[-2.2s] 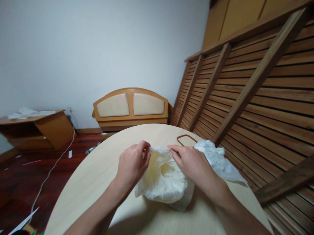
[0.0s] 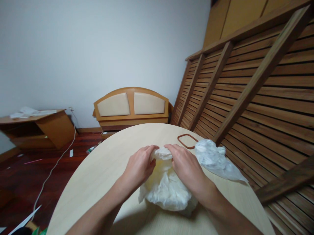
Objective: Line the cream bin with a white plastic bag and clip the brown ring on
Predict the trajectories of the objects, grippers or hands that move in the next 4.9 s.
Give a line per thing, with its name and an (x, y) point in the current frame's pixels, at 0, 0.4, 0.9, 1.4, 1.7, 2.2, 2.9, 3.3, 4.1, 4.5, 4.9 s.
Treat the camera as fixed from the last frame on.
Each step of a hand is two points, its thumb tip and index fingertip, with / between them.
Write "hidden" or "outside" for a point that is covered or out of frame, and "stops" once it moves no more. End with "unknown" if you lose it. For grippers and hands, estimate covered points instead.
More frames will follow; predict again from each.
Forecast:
white plastic bag: (166, 183) (163, 179) (164, 185) (162, 185) (164, 182) (165, 165) (157, 174) stops
cream bin: (163, 178) (161, 174) (160, 173) (159, 171) (160, 169) (160, 165) (157, 169) (157, 169) (160, 169) (160, 169) (159, 166)
left hand: (153, 160)/(159, 151) (150, 153)/(152, 155) (150, 155)/(154, 154) (147, 154)/(150, 152) (146, 154)/(149, 152) (143, 152)/(147, 150) (144, 153)/(148, 148) (150, 154)/(150, 147) (152, 152)/(152, 150) (148, 153)/(151, 152) (150, 153)/(153, 153)
right hand: (177, 156)/(164, 151) (169, 158)/(160, 154) (158, 168)/(157, 170) (156, 170)/(156, 173) (154, 172)/(157, 176) (152, 188)/(155, 186) (159, 189)/(158, 191) (156, 189)/(155, 191) (160, 194)/(158, 195) (159, 200)/(164, 189) unknown

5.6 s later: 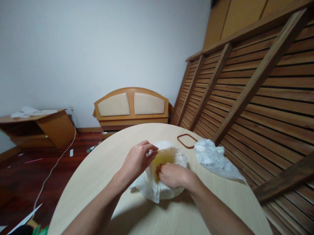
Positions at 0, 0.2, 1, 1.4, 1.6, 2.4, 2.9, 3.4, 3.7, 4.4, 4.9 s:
white plastic bag: (159, 180) (160, 180) (161, 180) (161, 183) (158, 179) (156, 175) (161, 175) (162, 180) (161, 181) (162, 181) (168, 177)
cream bin: (160, 167) (160, 168) (159, 169) (162, 163) (161, 163) (157, 163) (162, 169) (160, 174) (158, 175) (161, 174) (166, 172)
left hand: (155, 152)/(158, 152) (156, 153)/(159, 154) (155, 150)/(158, 150) (153, 149)/(156, 149) (151, 147)/(153, 147) (147, 145)/(149, 146) (151, 152)/(151, 151) (156, 151)/(158, 149) (150, 149)/(152, 150) (148, 150)/(153, 149) (155, 156)/(156, 151)
right hand: (160, 177)/(159, 180) (159, 175)/(155, 176) (160, 164)/(155, 164) (154, 172)/(150, 172) (156, 167)/(154, 170) (155, 163)/(158, 165) (174, 147)/(174, 147) (165, 152)/(161, 152) (168, 151)/(164, 153) (170, 149)/(169, 142) (175, 147)/(172, 145)

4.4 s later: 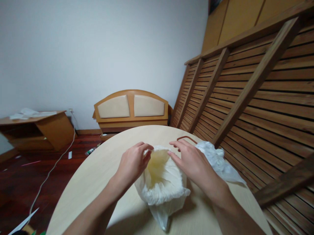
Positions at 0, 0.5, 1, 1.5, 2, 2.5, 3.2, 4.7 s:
white plastic bag: (162, 183) (168, 180) (164, 180) (164, 181) (166, 181) (166, 181) (165, 182) (160, 186)
left hand: (148, 153)/(153, 152) (155, 158)/(155, 153) (155, 151)/(157, 151) (155, 152)/(159, 147) (153, 153)/(158, 150) (156, 153)/(156, 154) (155, 154)/(158, 155) (152, 154)/(156, 153)
right hand: (169, 151)/(168, 144) (175, 150)/(172, 147) (163, 155)/(159, 146) (163, 153)/(159, 147) (167, 153)/(162, 151) (172, 157)/(166, 147) (171, 155)/(168, 150) (167, 163)/(162, 165)

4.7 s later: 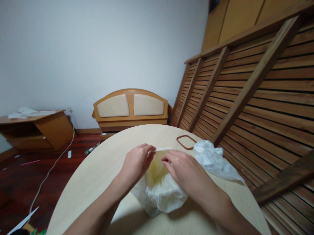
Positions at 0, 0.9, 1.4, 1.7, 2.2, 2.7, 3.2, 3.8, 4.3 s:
white plastic bag: (160, 184) (160, 189) (162, 181) (163, 180) (164, 177) (163, 174) (163, 174) (163, 174) (165, 173)
cream bin: (160, 178) (160, 177) (162, 174) (163, 172) (164, 169) (163, 167) stops
left hand: (152, 153)/(156, 152) (154, 154)/(157, 154) (152, 152)/(155, 152) (151, 151)/(155, 151) (155, 150)/(155, 144) (152, 145)/(151, 138) (164, 163)/(151, 135) (160, 162)/(151, 136) (164, 160)/(166, 159)
right hand: (167, 161)/(162, 163) (160, 177)/(155, 178) (175, 153)/(174, 153) (175, 152)/(172, 149) (178, 149)/(174, 146) (173, 143)/(170, 143) (168, 141)/(167, 132) (168, 165)/(168, 135) (186, 140)/(183, 138)

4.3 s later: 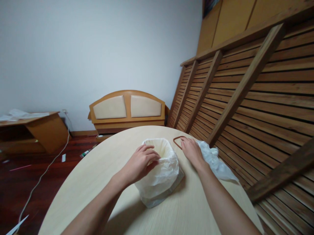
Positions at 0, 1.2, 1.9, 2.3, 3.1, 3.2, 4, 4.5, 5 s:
brown ring: (182, 142) (176, 131) (157, 141) (157, 141) (155, 143) (153, 140) (156, 142) (161, 146) (159, 149)
left hand: (159, 162)/(161, 161) (158, 159)/(160, 159) (145, 137)/(143, 137) (145, 137)/(144, 137) (142, 142)/(142, 139) (141, 141)/(141, 139) (143, 147)/(146, 143) (146, 144)/(148, 140) (146, 145)/(148, 141)
right hand: (182, 141)/(179, 139) (179, 137)/(174, 134) (170, 156)/(163, 157) (179, 136)/(178, 136) (171, 141)/(168, 141) (170, 142)/(167, 144) (173, 139)/(170, 136) (172, 138)/(170, 134) (169, 142)/(166, 140)

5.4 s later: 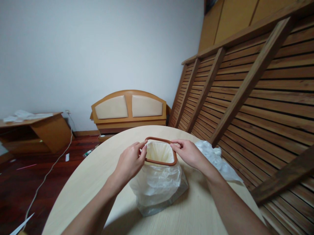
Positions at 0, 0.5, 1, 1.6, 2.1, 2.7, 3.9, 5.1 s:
white plastic bag: (159, 181) (159, 181) (159, 181) (159, 181) (159, 181) (159, 181) (159, 181) (161, 187)
left hand: (146, 146)/(149, 142) (147, 148)/(149, 142) (146, 145)/(149, 143) (147, 149)/(149, 145) (147, 150)/(150, 144) (145, 148)/(148, 144) (147, 150)/(150, 142) (152, 159)/(154, 143)
right hand: (170, 144)/(168, 143) (171, 146)/(168, 145) (170, 145)/(167, 146) (162, 152)/(162, 140) (160, 165)/(161, 141) (161, 168)/(162, 142) unknown

